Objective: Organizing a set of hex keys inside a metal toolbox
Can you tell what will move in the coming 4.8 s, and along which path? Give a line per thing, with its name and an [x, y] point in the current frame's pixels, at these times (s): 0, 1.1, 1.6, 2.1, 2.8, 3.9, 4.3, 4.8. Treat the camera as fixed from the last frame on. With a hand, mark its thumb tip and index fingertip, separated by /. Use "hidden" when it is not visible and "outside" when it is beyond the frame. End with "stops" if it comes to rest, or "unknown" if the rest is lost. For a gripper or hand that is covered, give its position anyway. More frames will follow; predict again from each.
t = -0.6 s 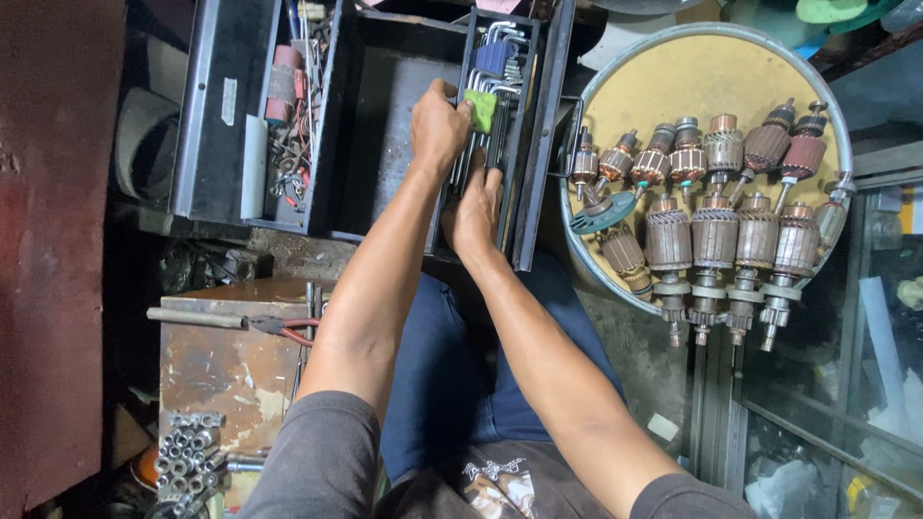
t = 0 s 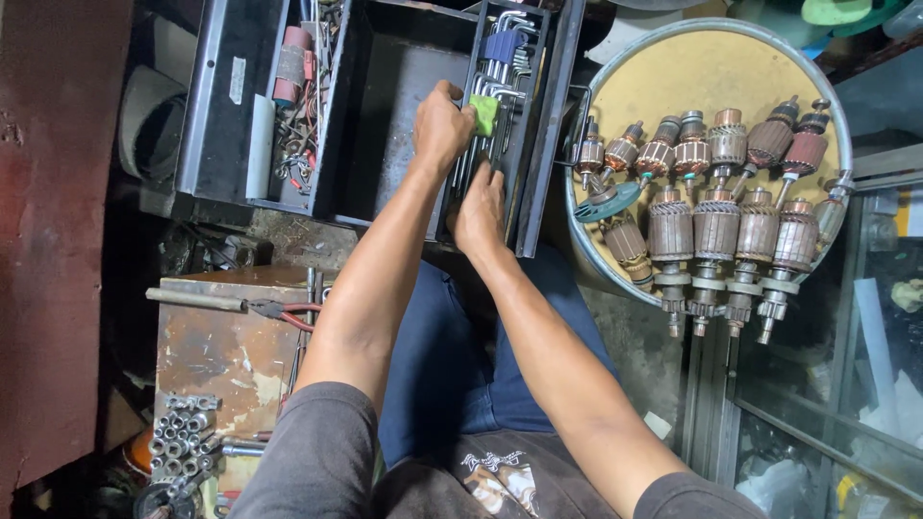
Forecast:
hex key set in green holder: [483, 115] [482, 114] [496, 98] stops
thin single hex key: hidden hidden hidden hidden hidden [273, 340] [357, 300] [479, 201]
left hand: [466, 109]/[456, 98] [465, 118]/[454, 104] [425, 175]/[419, 156] [294, 327]/[293, 312] [308, 374]/[306, 369] [286, 366]/[285, 355] [370, 336]/[359, 317] [472, 267]/[472, 246]
right hand: [476, 204]/[483, 167] [460, 202]/[490, 152] [446, 201]/[454, 159] [312, 331]/[292, 320] [301, 350]/[310, 342] [258, 317]/[251, 308] [356, 281]/[348, 272] [522, 173]/[506, 161]

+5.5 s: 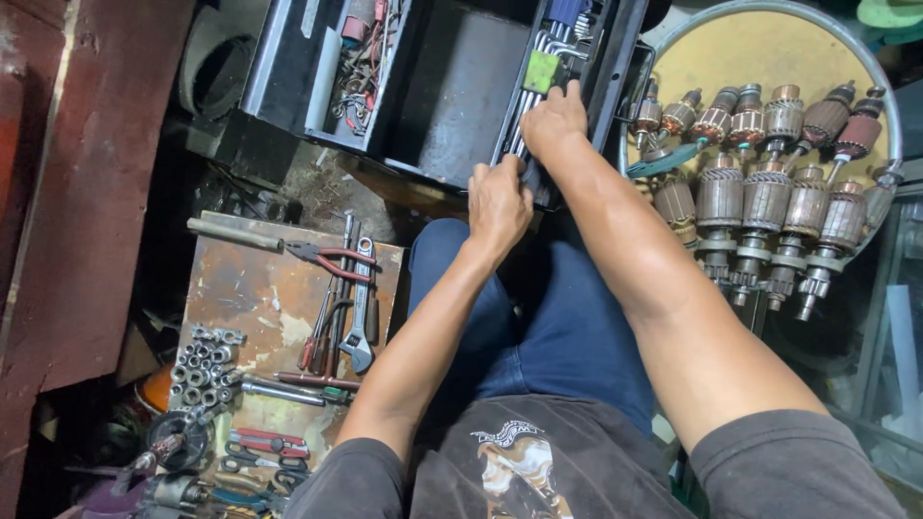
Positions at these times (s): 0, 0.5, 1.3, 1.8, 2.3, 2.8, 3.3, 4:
left hand: [520, 187]/[521, 177] [531, 175]/[527, 163] [543, 149]/[539, 150] [542, 149]/[540, 142] [550, 144]/[543, 137] [555, 136]/[551, 124] [558, 125]/[553, 105] [558, 118]/[561, 89]
right hand: [537, 125]/[542, 130] [554, 110]/[538, 113] [563, 72]/[544, 66] [576, 44]/[558, 36] [576, 40]/[561, 33] [583, 31]/[569, 25] stops

